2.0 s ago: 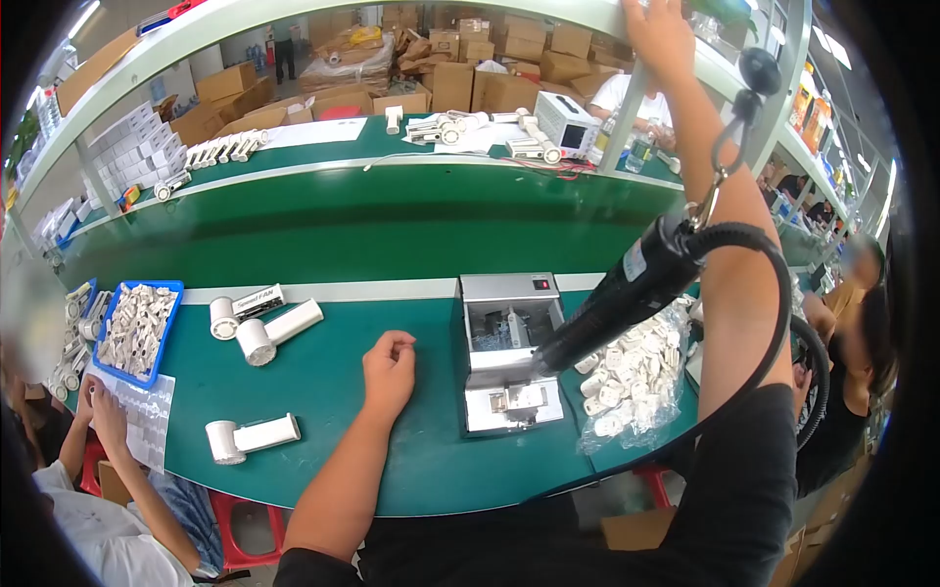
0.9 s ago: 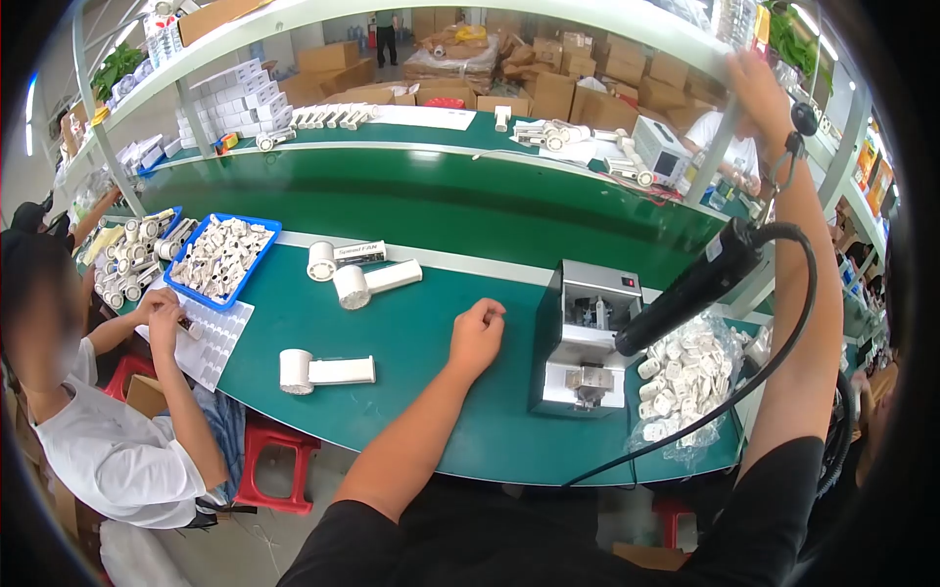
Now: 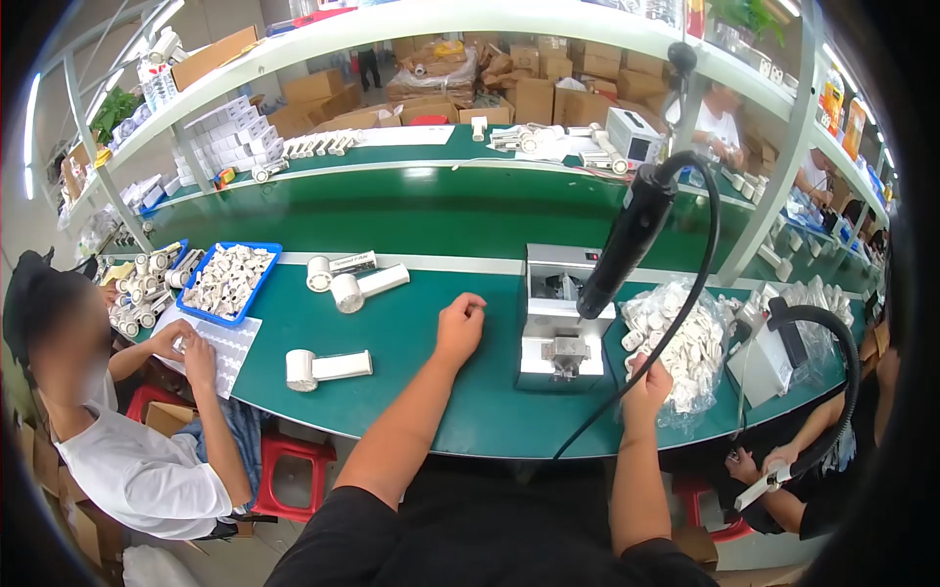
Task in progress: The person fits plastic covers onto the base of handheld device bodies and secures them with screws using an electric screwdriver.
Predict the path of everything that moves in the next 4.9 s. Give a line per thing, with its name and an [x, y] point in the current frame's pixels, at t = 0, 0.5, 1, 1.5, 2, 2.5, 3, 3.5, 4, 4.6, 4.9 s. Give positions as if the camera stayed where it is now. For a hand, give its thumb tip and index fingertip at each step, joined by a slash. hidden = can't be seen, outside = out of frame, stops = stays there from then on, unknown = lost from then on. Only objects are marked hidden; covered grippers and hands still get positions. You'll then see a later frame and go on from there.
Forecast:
left hand: [477, 308]/[482, 306] [489, 319]/[493, 316] [494, 328]/[497, 324] [495, 331]/[498, 327] stops
right hand: [643, 353]/[633, 364] [640, 350]/[633, 364] [635, 351]/[627, 365] [613, 359]/[613, 373] [611, 362]/[612, 370] stops

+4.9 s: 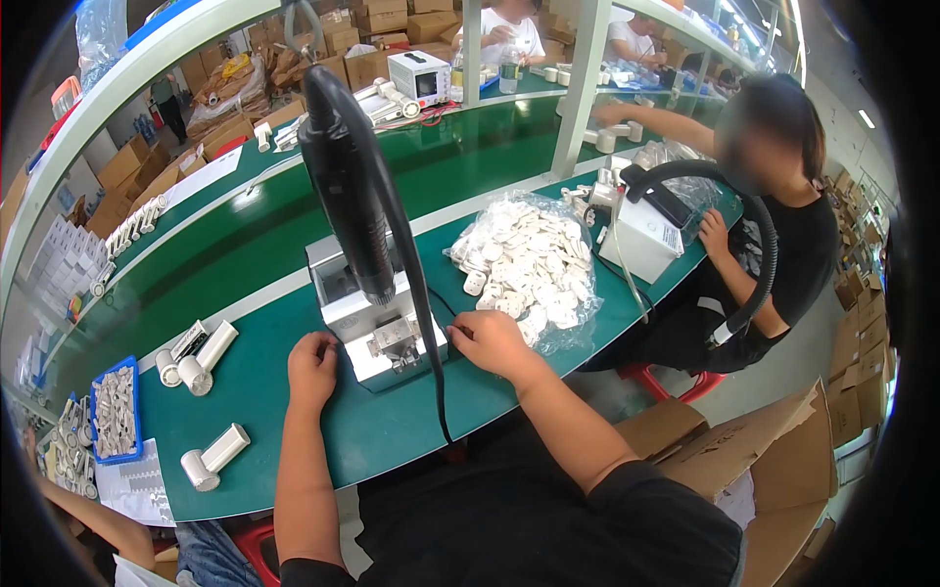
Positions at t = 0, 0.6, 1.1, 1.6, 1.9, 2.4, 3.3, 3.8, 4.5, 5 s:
right hand: [453, 330]/[459, 333] [453, 330]/[458, 333] [467, 311]/[468, 306] [492, 280]/[494, 252] [509, 335]/[502, 297] [518, 313]/[513, 280] [558, 321]/[568, 309] [466, 291]/[457, 283] [494, 270]/[496, 256] [473, 271]/[475, 237]

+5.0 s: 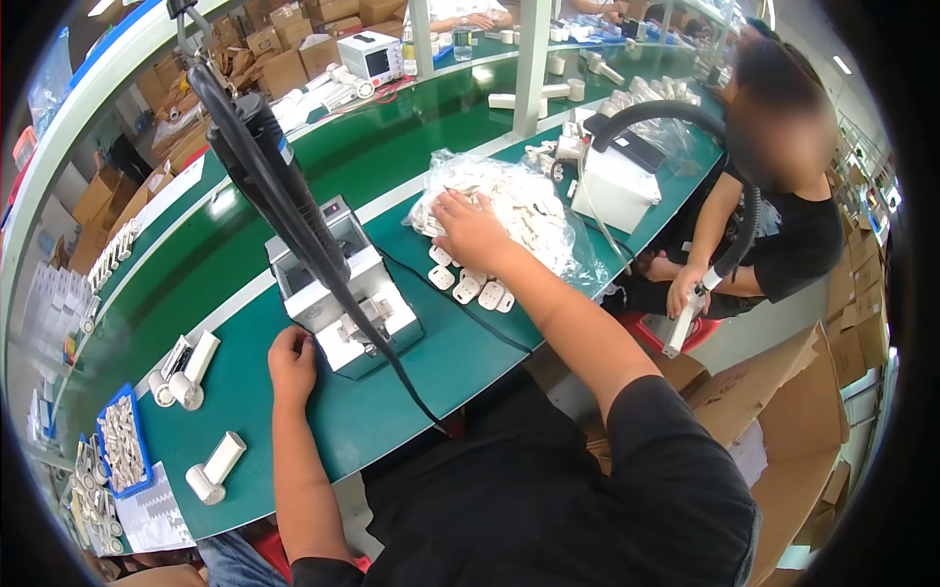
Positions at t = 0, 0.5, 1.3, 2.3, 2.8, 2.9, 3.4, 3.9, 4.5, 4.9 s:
white handheld fan body: [511, 103] [511, 103] [511, 103] [511, 103] [474, 85] [476, 85] [456, 34] [469, 328] [380, 416] [315, 426]
small white plastic cover: hidden hidden hidden hidden hidden hidden hidden hidden [497, 261] [447, 267]
left hand: [308, 340]/[306, 338] [308, 341]/[306, 338] [308, 340]/[306, 338] [290, 348]/[295, 340] [294, 343]/[300, 337] [294, 333]/[298, 325] [298, 341]/[305, 339] [397, 377]/[386, 354] [389, 401]/[348, 360] [386, 400]/[349, 352]
right hand: [439, 242]/[437, 207] [467, 234]/[461, 211] [468, 249]/[464, 233] [452, 164]/[452, 161] [475, 113]/[479, 107] [478, 115]/[481, 108] [465, 82]/[466, 82] [474, 315]/[472, 307] [484, 279]/[477, 262] [447, 275]/[436, 260]

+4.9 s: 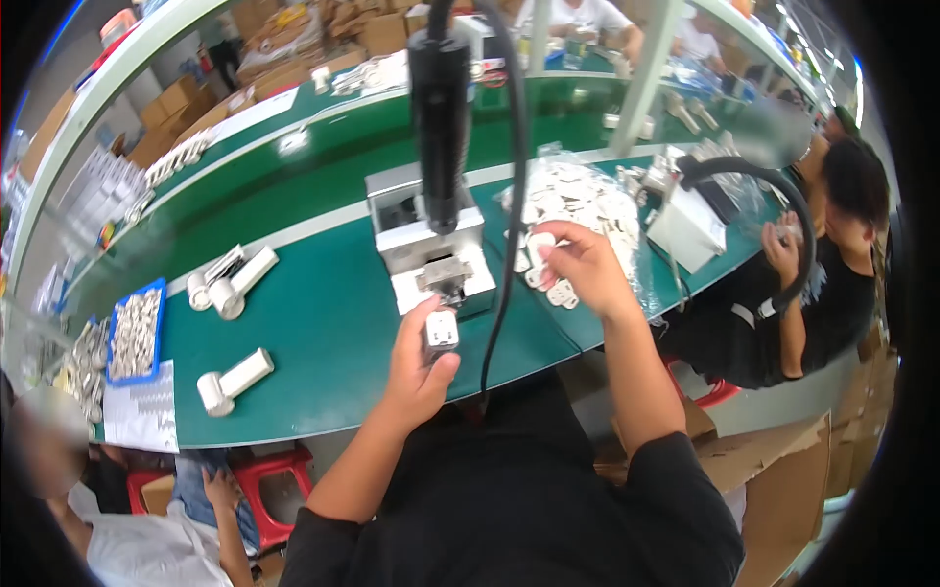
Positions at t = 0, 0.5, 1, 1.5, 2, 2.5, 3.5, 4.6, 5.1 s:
black electric screwdriver: [441, 125] [441, 125] [445, 144] [444, 211] [459, 157] [498, 151] [459, 156] [460, 130] [460, 130]
white handheld fan body: [441, 338] [413, 343] [409, 343] [405, 342] [418, 337] [414, 338] [417, 337] [206, 345] [200, 349]
white handheld fan body: [632, 125] [632, 125] [632, 125] [632, 125] [632, 125] [632, 125] [632, 125] [632, 125] [581, 122]
small white plastic cover: [540, 248] [424, 327] [415, 326] [411, 326] [428, 324] [418, 326] [422, 327] hidden hidden
left hand: [456, 352]/[431, 298] [440, 357]/[411, 294] [425, 344]/[411, 303] [422, 346]/[410, 303] [442, 341]/[421, 301] [431, 343]/[414, 300] [439, 345]/[420, 304] [232, 352]/[222, 324] [353, 398]/[343, 367]
right hand: [539, 254]/[531, 238] [418, 321]/[425, 315] [397, 181]/[412, 135] [416, 245]/[417, 200] [391, 213]/[393, 147] [419, 201]/[422, 135] [384, 209]/[384, 143] [578, 161]/[568, 136] [577, 116]/[577, 110]

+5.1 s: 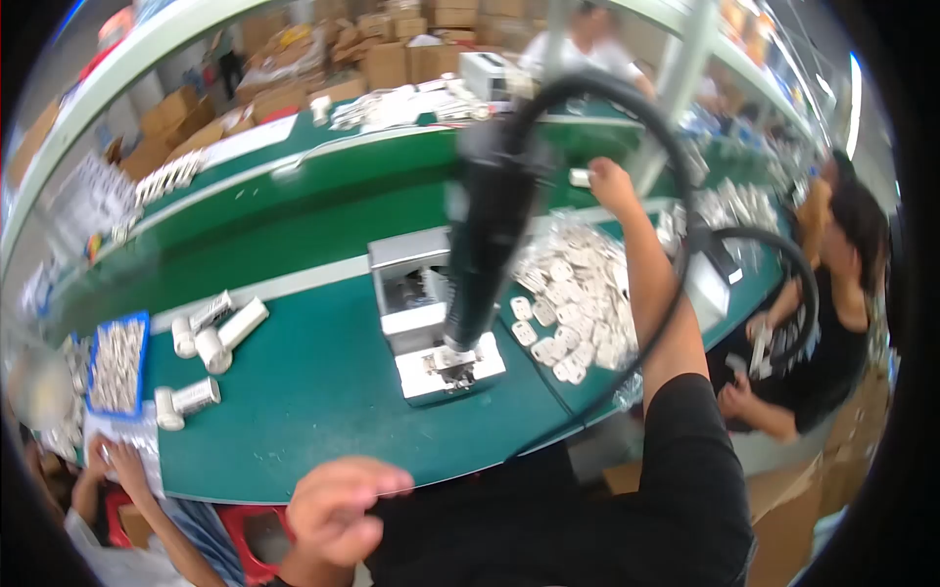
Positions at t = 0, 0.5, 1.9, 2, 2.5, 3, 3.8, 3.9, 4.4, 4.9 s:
black electric screwdriver: [485, 235] [485, 235] [485, 235] [485, 235] [485, 235] [486, 246] [528, 294] [510, 299] [502, 310] [492, 287]
white handheld fan body: [590, 179] hidden [441, 446] [445, 448] [434, 460] [417, 447] [426, 439] [424, 440] [429, 439] [408, 448]
small white plastic cover: hidden hidden [545, 328] [528, 333] [446, 447] [420, 424] [435, 421] [434, 420] [442, 421] [410, 428]
left hand: [373, 515]/[362, 489] outside [455, 447]/[438, 395] [461, 449]/[444, 394] [456, 466]/[441, 403] [430, 447]/[412, 391] [443, 444]/[427, 390] [445, 444]/[426, 389] [453, 442]/[435, 393] [419, 452]/[406, 394]
right hand: [590, 176]/[590, 167] [597, 185]/[600, 175] [547, 338]/[542, 328] [530, 346]/[520, 333] [473, 441]/[433, 439] [435, 271]/[433, 228] [476, 346]/[426, 253] [440, 364]/[407, 276] [439, 396]/[396, 297] [445, 322]/[440, 281]

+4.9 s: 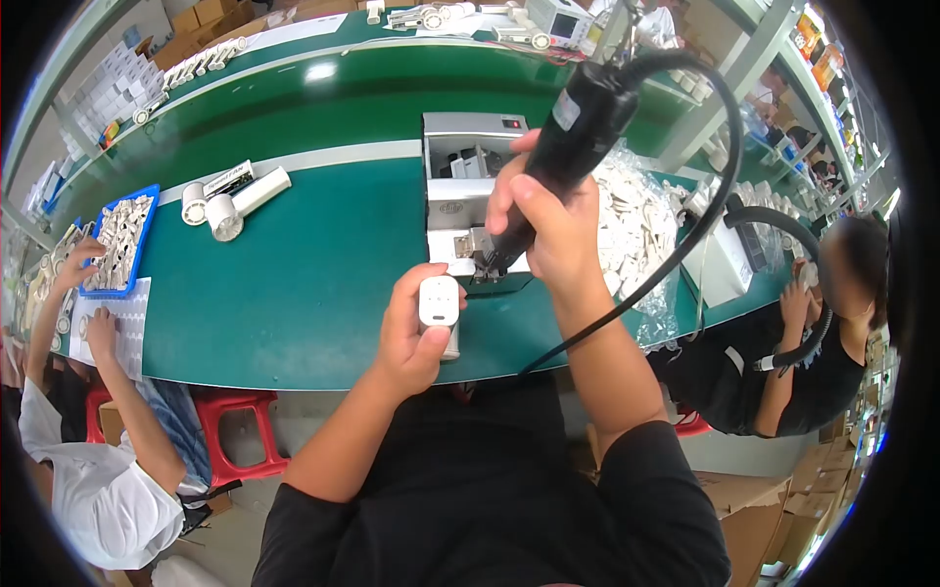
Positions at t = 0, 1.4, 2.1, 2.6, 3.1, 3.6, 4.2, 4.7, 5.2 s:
black electric screwdriver: [558, 164] [561, 169] [631, 145] [611, 140] [609, 143] [665, 140] [614, 87] stops
white handheld fan body: [441, 316] hidden [458, 313] [456, 311] [463, 309] [444, 316] [184, 265] stops
small white plastic cover: [439, 301] hidden [464, 300] [466, 300] [472, 302] [460, 305] hidden hidden hidden
right hand: [511, 179]/[510, 140] [518, 183]/[518, 138] [588, 133]/[569, 58] [565, 127]/[544, 66] [585, 128]/[529, 65] [678, 159]/[581, 44] [669, 182]/[655, 144] [585, 199]/[584, 179] [605, 190]/[602, 181]

